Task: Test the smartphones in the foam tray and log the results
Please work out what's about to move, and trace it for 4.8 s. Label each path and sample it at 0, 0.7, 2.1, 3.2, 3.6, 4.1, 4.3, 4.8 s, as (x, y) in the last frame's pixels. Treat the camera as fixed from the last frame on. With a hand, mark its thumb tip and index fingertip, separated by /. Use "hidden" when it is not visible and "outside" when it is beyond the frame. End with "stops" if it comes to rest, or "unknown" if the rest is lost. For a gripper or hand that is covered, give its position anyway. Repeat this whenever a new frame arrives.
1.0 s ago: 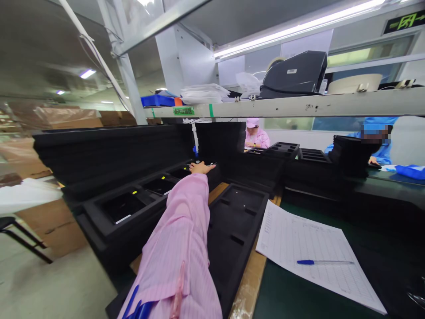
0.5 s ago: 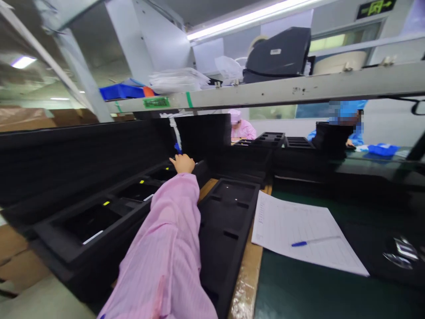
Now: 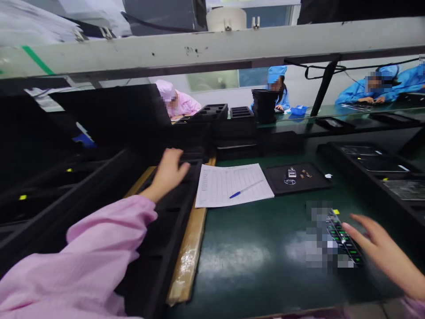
printed log form: (232, 185) (233, 212) (229, 172) (237, 186) stops
blue ballpoint pen: (246, 189) (262, 224) (264, 258) (305, 293) outside (331, 234) (324, 229) (314, 229)
white sticker sheet with yellow backing: hidden hidden (238, 215) (254, 236) (264, 239) (254, 245) stops
right hand: (345, 222)/(343, 214) (267, 214)/(265, 212) (252, 258)/(248, 237) (284, 267)/(290, 257) (346, 253)/(320, 242) (293, 225)/(298, 243) (280, 234)/(297, 246) (281, 229)/(298, 244)

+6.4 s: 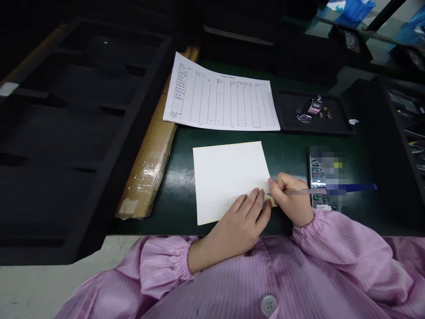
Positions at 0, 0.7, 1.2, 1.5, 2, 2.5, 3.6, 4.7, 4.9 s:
blue ballpoint pen: (321, 191) (325, 191) (322, 189) (323, 189) (324, 190) (329, 189) (325, 186) (335, 227) (340, 230)
white sticker sheet with yellow backing: (231, 180) (231, 180) (231, 180) (231, 180) (231, 180) (231, 180) (231, 180) (232, 203) (241, 213)
small white sticker label: (267, 194) (267, 194) (267, 194) (267, 194) (267, 194) (267, 194) (267, 194) (269, 250) (293, 267)
left hand: (263, 225)/(269, 203) (262, 224)/(269, 202) (263, 225)/(269, 202) (263, 225)/(269, 202) (263, 225)/(269, 203) (264, 231)/(269, 203) (264, 232)/(270, 202) (255, 260)/(261, 245) (269, 275)/(271, 274)
right hand: (271, 179)/(284, 197) (273, 179)/(287, 197) (273, 181)/(288, 198) (274, 181)/(288, 197) (274, 180)/(288, 197) (276, 179)/(290, 197) (277, 180)/(292, 197) (306, 191)/(295, 189) (294, 223)/(304, 214)

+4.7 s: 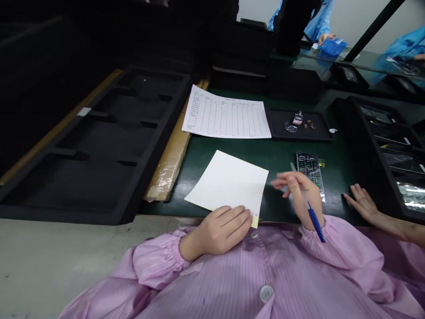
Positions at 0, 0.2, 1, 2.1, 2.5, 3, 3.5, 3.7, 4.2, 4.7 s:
blue ballpoint pen: (308, 204) (307, 201) (300, 244) (299, 239) (358, 177) (325, 165) (318, 163) (323, 161) (302, 200) (309, 196)
white sticker sheet with yellow backing: (230, 186) (236, 189) (243, 176) (238, 184) (211, 171) (217, 173) (217, 173) (217, 173) (230, 183) (243, 185)
small white sticker label: (255, 214) (267, 215) hidden (281, 197) (335, 164) hidden hidden hidden hidden hidden
left hand: (247, 227)/(253, 221) (255, 231)/(257, 233) (270, 197)/(270, 186) (271, 197)/(271, 193) (241, 180)/(237, 184) (247, 184)/(240, 186) (246, 185)/(240, 179) (246, 185)/(240, 178) (259, 204)/(253, 194) (215, 185)/(216, 177)
right hand: (285, 177)/(280, 179) (272, 194)/(284, 195) (292, 199)/(285, 185) (284, 199)/(276, 195) (338, 172)/(328, 169) (318, 172)/(320, 163) (310, 172)/(317, 165) (310, 174)/(323, 166) (291, 193)/(289, 195) (288, 192)/(288, 193)

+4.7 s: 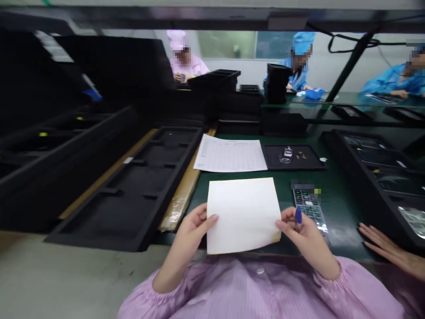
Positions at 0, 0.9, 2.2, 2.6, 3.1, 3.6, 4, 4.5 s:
blue ballpoint pen: (298, 222) (389, 237) (255, 177) stops
white sticker sheet with yellow backing: (243, 214) (224, 160) (228, 161) stops
smartphone with yellow tab: (309, 208) (309, 208) (300, 198) (284, 203) (276, 217) (268, 215) stops
small white sticker label: hidden hidden (303, 195) (286, 199) (276, 210) (270, 212) stops
left hand: (216, 214)/(218, 207) (249, 167)/(246, 160) (295, 195)/(287, 181) (287, 211)/(281, 191) (254, 192)/(288, 198) (248, 192)/(285, 205) (249, 192)/(285, 204) (251, 191)/(284, 198)
right hand: (278, 218)/(283, 219) (367, 206)/(347, 203) (332, 212)/(322, 196) (331, 219)/(312, 197) (326, 231)/(317, 200) (306, 216)/(300, 200) (303, 216)/(296, 201) (304, 231)/(293, 213)

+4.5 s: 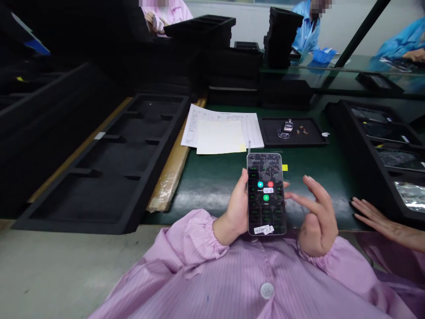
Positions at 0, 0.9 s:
right hand: (302, 211)/(292, 192) (306, 219)/(294, 198)

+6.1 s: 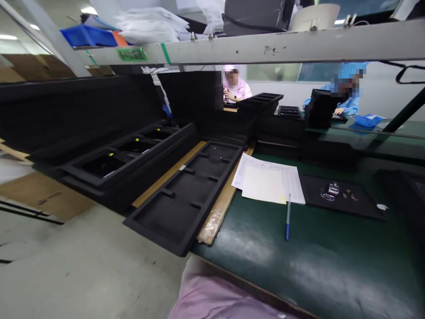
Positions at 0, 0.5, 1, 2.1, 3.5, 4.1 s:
printed log form: (272, 177) (272, 177) (272, 177) (287, 253) (273, 252) (273, 252)
blue ballpoint pen: (288, 217) (288, 217) (294, 210) (334, 291) (307, 207) (306, 210)
white sticker sheet with yellow backing: (264, 184) (264, 184) (262, 186) (189, 200) stops

